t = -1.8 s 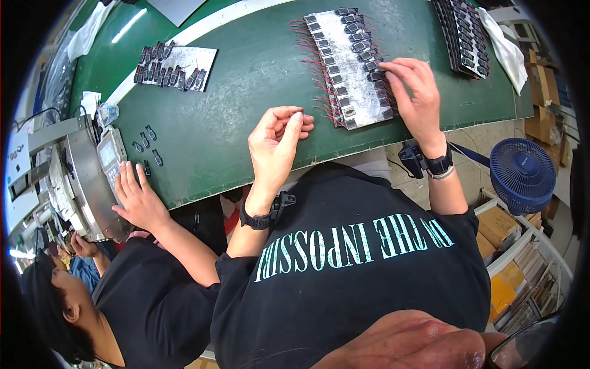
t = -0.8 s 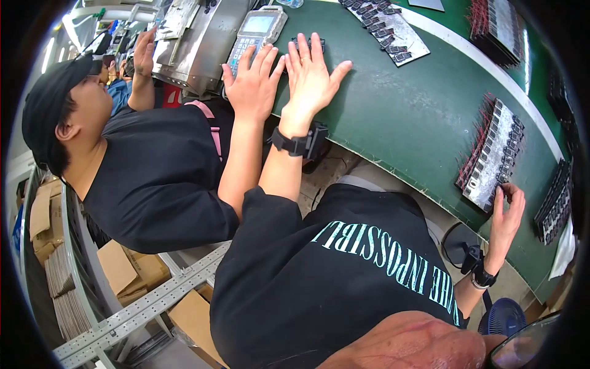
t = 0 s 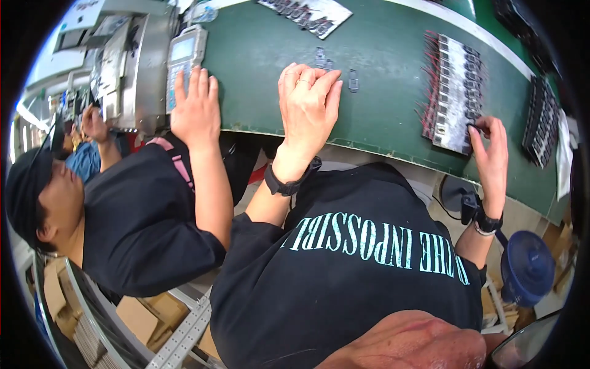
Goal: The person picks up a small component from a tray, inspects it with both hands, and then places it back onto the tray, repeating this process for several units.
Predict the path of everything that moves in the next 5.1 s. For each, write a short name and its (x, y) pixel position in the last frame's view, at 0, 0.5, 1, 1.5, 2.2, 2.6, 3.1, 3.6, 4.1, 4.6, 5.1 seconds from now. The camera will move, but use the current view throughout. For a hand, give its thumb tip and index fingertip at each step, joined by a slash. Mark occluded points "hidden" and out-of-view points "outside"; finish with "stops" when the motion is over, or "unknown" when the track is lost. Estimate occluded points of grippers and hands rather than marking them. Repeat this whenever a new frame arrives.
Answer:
black plastic speaker housing: (353, 80) (365, 83) (415, 104) (376, 104) (389, 102) (403, 107) (409, 118) (414, 128) (467, 124) (461, 119) (461, 119)
black plastic speaker housing: (261, 71) (295, 84) stops
small speaker with red wires: hidden (480, 123) (420, 110) (430, 118) (414, 114) (405, 108) (409, 119) (413, 128) (467, 124) (460, 119) (461, 119)
left hand: (342, 87)/(333, 71) (363, 91)/(365, 76) (407, 94)/(410, 90) (382, 90)/(378, 82) (388, 113)/(385, 96) (396, 113)/(400, 97) (400, 121)/(407, 108) (406, 134)/(411, 120) (388, 110)/(392, 100) stops
right hand: (474, 128)/(479, 121) (476, 131)/(481, 120) (423, 120)/(424, 107) (435, 125)/(434, 112) (423, 119)/(420, 109) (415, 114)/(413, 105) (416, 121)/(414, 112) (414, 132)/(418, 119) (472, 131)/(472, 124) (467, 127)/(467, 118) (469, 130)/(468, 118)

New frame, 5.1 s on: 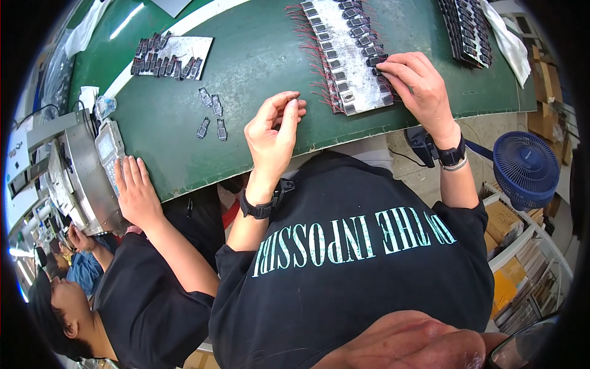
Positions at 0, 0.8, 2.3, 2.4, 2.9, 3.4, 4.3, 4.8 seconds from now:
black plastic speaker housing: (377, 70) (399, 65) (406, 67) (400, 69) (376, 71) (373, 74) (393, 70) (393, 70)
black plastic speaker housing: (217, 105) (217, 105) (217, 105) (217, 105) (217, 105) (217, 105) (217, 105) (227, 96)
small speaker with red wires: (377, 70) (399, 65) (406, 67) (400, 69) (376, 71) (373, 74) (391, 70) (391, 70)
small speaker with red wires: (307, 5) (307, 5) (307, 5) (307, 5) (307, 5) (307, 5) outside outside
left hand: (293, 103)/(295, 95) (294, 104)/(294, 95) (384, 119)/(391, 84) (377, 115)/(388, 84) (376, 115)/(390, 93) (375, 123)/(386, 104) (204, 116)/(200, 113) (233, 102)/(220, 101)
right hand: (392, 75)/(383, 65) (410, 73)/(408, 64) (415, 70)/(411, 62) (412, 72)/(408, 64) (389, 71)/(385, 64) (389, 76)/(383, 66) outside outside

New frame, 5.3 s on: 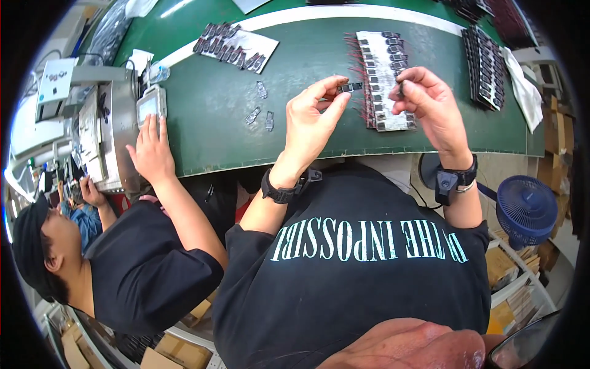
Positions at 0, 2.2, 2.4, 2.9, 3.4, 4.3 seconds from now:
black plastic speaker housing: (351, 87) (364, 88) (364, 87) (368, 93) (367, 95) (363, 92)
small speaker with red wires: (401, 89) (365, 87) (365, 86) (368, 92) (367, 94) (362, 91)
left hand: (345, 98)/(341, 81) (364, 97)/(360, 84) (363, 97)/(359, 84) (365, 99)/(362, 88) (365, 101)/(364, 89) (356, 102)/(354, 89)
right hand: (406, 85)/(394, 78) (375, 88)/(370, 84) (376, 88)/(373, 82) (376, 92)/(373, 86) (373, 94)/(368, 81) (369, 96)/(361, 78)

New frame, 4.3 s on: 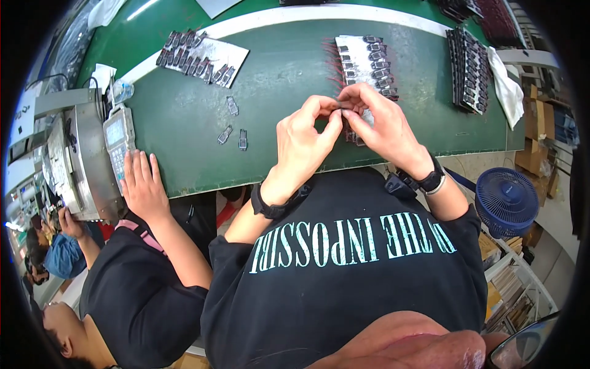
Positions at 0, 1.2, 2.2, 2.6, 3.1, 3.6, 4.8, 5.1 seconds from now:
black plastic speaker housing: (344, 105) (352, 43) stops
black plastic speaker housing: (232, 106) (232, 106) (241, 103) (306, 92) (321, 96) (322, 105) (357, 53) (357, 54)
small speaker with red wires: (344, 105) (351, 43) stops
small speaker with red wires: (344, 49) hidden (363, 68) (328, 98) (324, 95) (324, 104) (356, 53) (355, 54)
left hand: (337, 116)/(334, 102) (323, 112)/(325, 103) (244, 110)/(234, 109) (305, 104)/(298, 88) (318, 106)/(314, 88) (318, 112)/(317, 95) (327, 125)/(328, 107) (320, 126)/(324, 114)
right hand: (350, 110)/(342, 91) (362, 48)/(356, 40) (367, 71)/(360, 61) (335, 96)/(326, 85) (332, 98)/(326, 89) (331, 102)/(327, 95) (361, 53)/(360, 46) (363, 55)/(359, 46)

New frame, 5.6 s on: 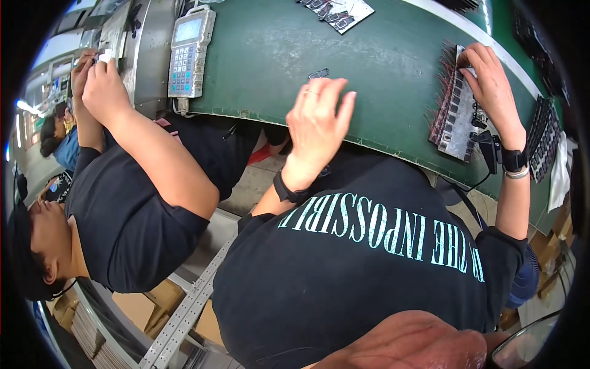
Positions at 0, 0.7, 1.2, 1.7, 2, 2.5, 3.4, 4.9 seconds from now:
black plastic speaker housing: (367, 83) (408, 82) (435, 90) (435, 98) (436, 100) (468, 75) (467, 72) hidden
small speaker with red wires: (458, 74) (461, 89) (437, 92) (435, 98) (435, 100) (466, 74) (465, 71) hidden
left hand: (352, 97)/(349, 87) (399, 89)/(398, 72) (425, 97)/(429, 79) (426, 104)/(429, 88) (428, 107)/(431, 92) (429, 106)/(432, 95) (406, 109)/(410, 105) (323, 81)/(320, 71)
right hand: (468, 67)/(465, 59) (464, 91)/(459, 83) (441, 98)/(441, 89) (441, 101)/(438, 91) (439, 103)/(437, 88) (473, 81)/(475, 74) (472, 77)/(470, 70) (469, 80)/(467, 70)

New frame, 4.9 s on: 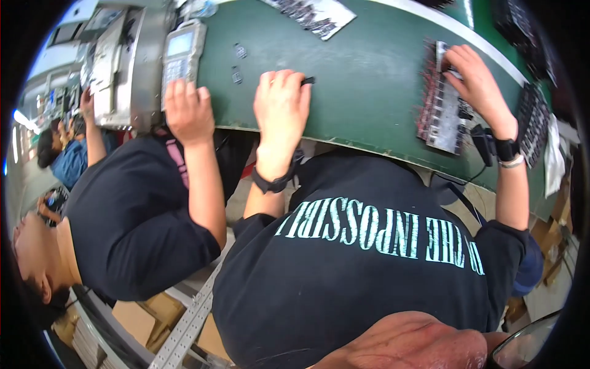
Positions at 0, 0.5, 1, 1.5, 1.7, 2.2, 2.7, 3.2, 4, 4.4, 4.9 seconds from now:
black plastic speaker housing: (307, 81) (399, 77) (410, 87) (407, 89) (408, 92) (410, 98) (447, 71) (445, 73) hidden hidden (440, 72)
small speaker with red wires: hidden (428, 86) (416, 87) (408, 90) (408, 92) (409, 98) (446, 71) (443, 72) hidden hidden (439, 71)
left hand: (306, 88)/(302, 78) (394, 85)/(394, 70) (403, 97)/(408, 77) (404, 97)/(407, 78) (406, 99)/(409, 80) (408, 104)/(407, 90) (411, 104)/(412, 90) (403, 110)/(408, 106) (233, 78)/(226, 76) (241, 73)/(236, 70) (241, 72)/(237, 69)
right hand: (449, 73)/(446, 63) (432, 90)/(429, 80) (425, 92)/(423, 83) (418, 94)/(415, 85) (419, 93)/(418, 86) (416, 100)/(415, 89) (452, 79)/(453, 74) (451, 77)/(452, 69) (442, 80)/(436, 69) (443, 67)/(437, 55) (448, 77)/(447, 69)

